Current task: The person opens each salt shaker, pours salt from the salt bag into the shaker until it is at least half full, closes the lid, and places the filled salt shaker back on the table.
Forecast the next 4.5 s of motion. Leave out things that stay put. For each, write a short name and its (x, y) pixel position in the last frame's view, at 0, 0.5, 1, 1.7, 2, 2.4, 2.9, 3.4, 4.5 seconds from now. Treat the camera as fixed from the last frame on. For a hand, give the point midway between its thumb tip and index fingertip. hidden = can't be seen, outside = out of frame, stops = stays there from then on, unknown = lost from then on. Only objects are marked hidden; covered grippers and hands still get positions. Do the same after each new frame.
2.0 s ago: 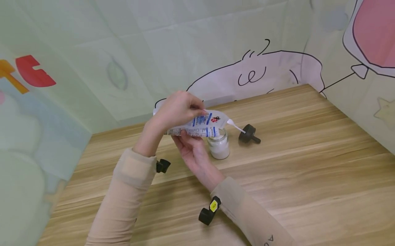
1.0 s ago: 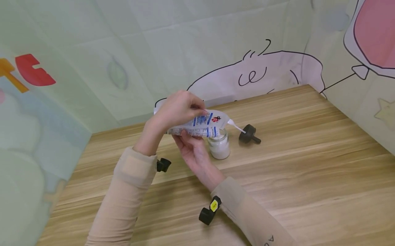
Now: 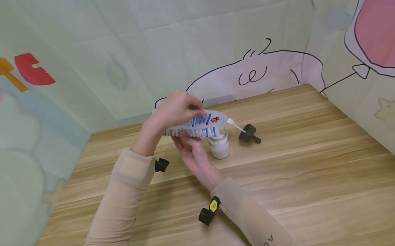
white and blue salt bag: (193, 124) (194, 123) (195, 123) (192, 124) (191, 125) (190, 126) (190, 128) (189, 129) (186, 134)
left hand: (198, 114) (199, 115) (200, 114) (195, 115) (191, 115) (188, 117) (186, 118) (181, 119) (172, 125)
right hand: (175, 126) (177, 125) (177, 125) (177, 127) (176, 129) (178, 128) (178, 130) (178, 131) (177, 135)

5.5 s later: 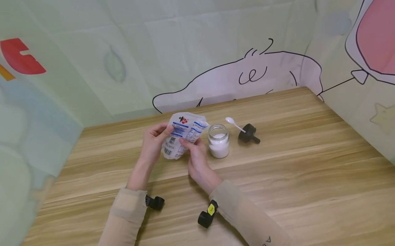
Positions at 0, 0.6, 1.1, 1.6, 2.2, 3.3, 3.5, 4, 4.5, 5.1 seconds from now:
white and blue salt bag: (183, 135) (182, 135) (179, 134) (177, 133) (175, 133) (170, 134) stops
left hand: (167, 126) (164, 127) (159, 126) (157, 125) (155, 128) (151, 130) stops

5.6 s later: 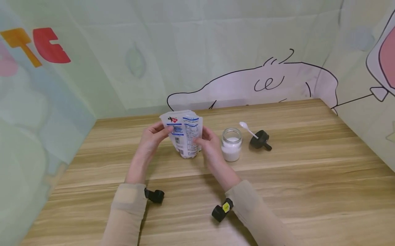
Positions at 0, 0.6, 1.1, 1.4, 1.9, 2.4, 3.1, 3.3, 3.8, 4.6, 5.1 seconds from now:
left hand: (166, 125) (164, 123) (160, 116) (157, 115) (153, 112) (151, 110) (158, 110) (161, 110) (165, 111) (195, 125) (204, 131)
right hand: (188, 132) (190, 126) (193, 119) (194, 118) (196, 115) (204, 110) (219, 105) (224, 105) (234, 105) (239, 106) (241, 108)

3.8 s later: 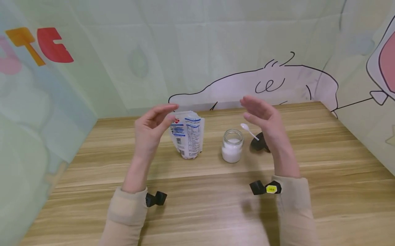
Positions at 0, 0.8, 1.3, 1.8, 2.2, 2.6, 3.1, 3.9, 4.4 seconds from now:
left hand: (168, 112) (197, 125) (206, 132) (213, 134) (216, 137) (217, 138) (220, 137) (225, 136) (227, 137)
right hand: (235, 106) (241, 108) (242, 110) (245, 114) (245, 119) (246, 124) (249, 131) (250, 138) (249, 140)

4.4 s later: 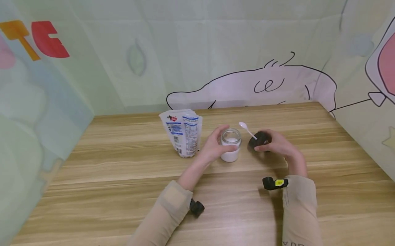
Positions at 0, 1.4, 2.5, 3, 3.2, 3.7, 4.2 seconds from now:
black lid with white spoon: (259, 141) (258, 135) (259, 130) (260, 130) (259, 130) (252, 132) (247, 130)
right hand: (247, 140) (249, 135) (249, 129) (250, 128) (249, 128) (243, 129) (237, 129)

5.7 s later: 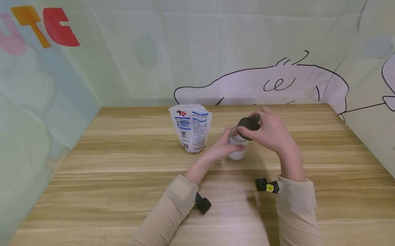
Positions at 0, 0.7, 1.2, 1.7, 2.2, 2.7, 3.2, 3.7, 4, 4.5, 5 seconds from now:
black lid with white spoon: (248, 127) (245, 128) (244, 128) (241, 128) stops
right hand: (236, 124) (234, 126) (232, 126) (229, 127) (229, 129) stops

